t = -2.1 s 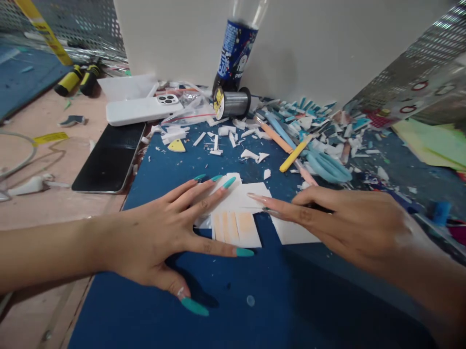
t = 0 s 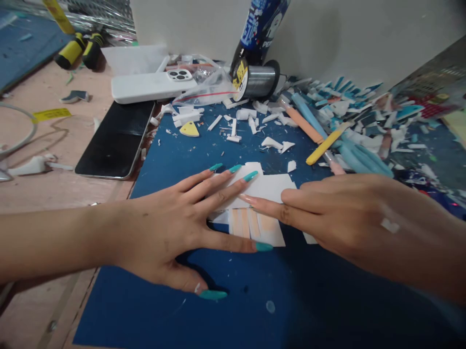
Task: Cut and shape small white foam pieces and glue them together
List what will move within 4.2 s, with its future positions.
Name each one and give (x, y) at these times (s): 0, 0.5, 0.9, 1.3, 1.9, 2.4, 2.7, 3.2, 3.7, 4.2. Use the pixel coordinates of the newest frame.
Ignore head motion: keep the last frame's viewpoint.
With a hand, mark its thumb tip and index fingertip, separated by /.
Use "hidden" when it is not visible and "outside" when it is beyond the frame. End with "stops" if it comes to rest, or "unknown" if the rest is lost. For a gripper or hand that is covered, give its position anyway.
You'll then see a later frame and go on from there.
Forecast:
green craft knife: hidden hidden hidden (295, 243) (289, 243) (285, 243) (287, 241) (289, 241) (306, 245) (303, 246)
left hand: (210, 293)/(259, 245) (208, 294)/(257, 244) (210, 291)/(261, 245) (204, 293)/(257, 259) (205, 292)/(255, 254) stops
right hand: (300, 208)/(253, 203) (313, 208)/(255, 201) (331, 214)/(265, 201) (311, 251)/(263, 233) (313, 256)/(260, 236) (306, 254)/(258, 235) (304, 249)/(254, 232) (308, 247)/(257, 231) (315, 251)/(272, 235) (313, 251)/(270, 235)

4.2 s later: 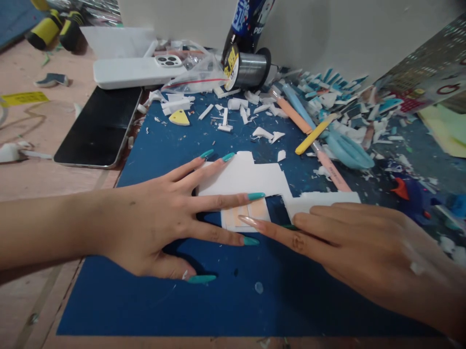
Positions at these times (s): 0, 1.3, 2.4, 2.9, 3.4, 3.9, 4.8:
green craft knife: (290, 228) (284, 226) (285, 190) (283, 192) (279, 191) (276, 190) (292, 192)
right hand: (299, 232)/(259, 219) (293, 226)/(260, 218) (305, 187)/(255, 184) (298, 188)/(255, 187) (293, 188)/(252, 186) (284, 188)/(249, 188) (309, 190)/(268, 187)

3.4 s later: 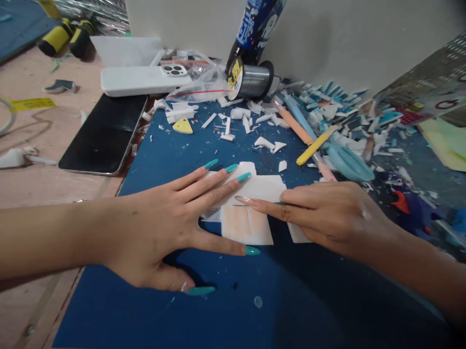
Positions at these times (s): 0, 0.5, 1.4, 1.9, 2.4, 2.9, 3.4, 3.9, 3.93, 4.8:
green craft knife: (280, 204) (276, 202) (292, 205) (290, 207) (289, 208) (279, 206) (287, 208) (281, 210) (284, 210) (298, 241)
left hand: (195, 290)/(249, 250) (194, 289)/(250, 250) (198, 285)/(256, 252) (196, 288)/(256, 240) (197, 291)/(255, 240) (194, 290)/(252, 240) (196, 291)/(255, 241) (194, 291)/(254, 242) (194, 291)/(253, 242) (193, 285)/(251, 254)
right hand: (293, 200)/(252, 198) (284, 201)/(249, 200) (308, 203)/(268, 200) (299, 207)/(264, 200) (288, 208)/(261, 198) (287, 209)/(257, 197) (291, 206)/(258, 200) (298, 205)/(255, 204) (302, 207)/(259, 204) (304, 239)/(266, 229)

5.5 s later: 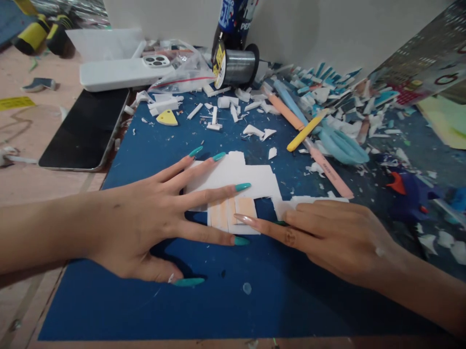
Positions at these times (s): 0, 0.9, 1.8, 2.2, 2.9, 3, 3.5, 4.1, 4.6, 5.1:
green craft knife: (281, 223) (282, 225) (277, 224) (276, 226) (280, 223) (280, 224) (285, 226) (272, 226) (286, 225) (311, 192)
right hand: (279, 223)/(250, 215) (282, 220)/(247, 212) (279, 224)/(246, 217) (278, 227)/(246, 217) (287, 225)/(251, 214) (289, 226)/(252, 215) (302, 223)/(257, 217) (287, 230)/(244, 221) (309, 229)/(256, 219) (364, 197)/(321, 183)

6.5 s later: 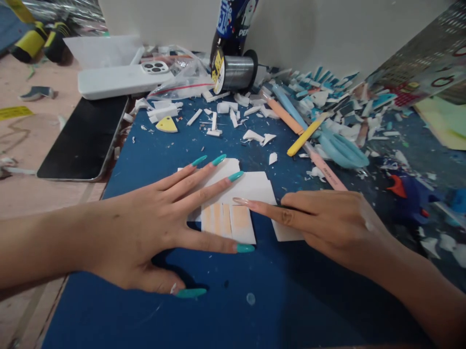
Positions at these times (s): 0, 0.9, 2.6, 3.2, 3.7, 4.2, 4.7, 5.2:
green craft knife: (279, 206) (276, 205) (275, 202) (279, 219) (283, 234) (272, 230) (271, 228) (262, 229)

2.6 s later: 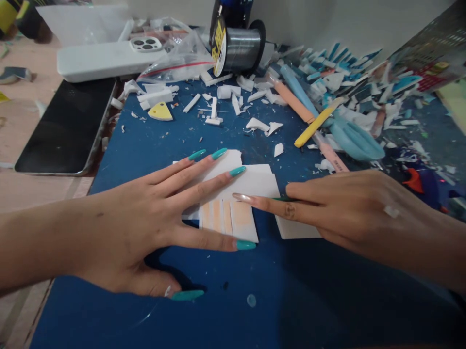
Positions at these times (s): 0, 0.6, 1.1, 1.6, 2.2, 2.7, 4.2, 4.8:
green craft knife: (281, 199) (285, 218) (288, 234) (276, 228) (275, 227) (265, 226) hidden (364, 186)

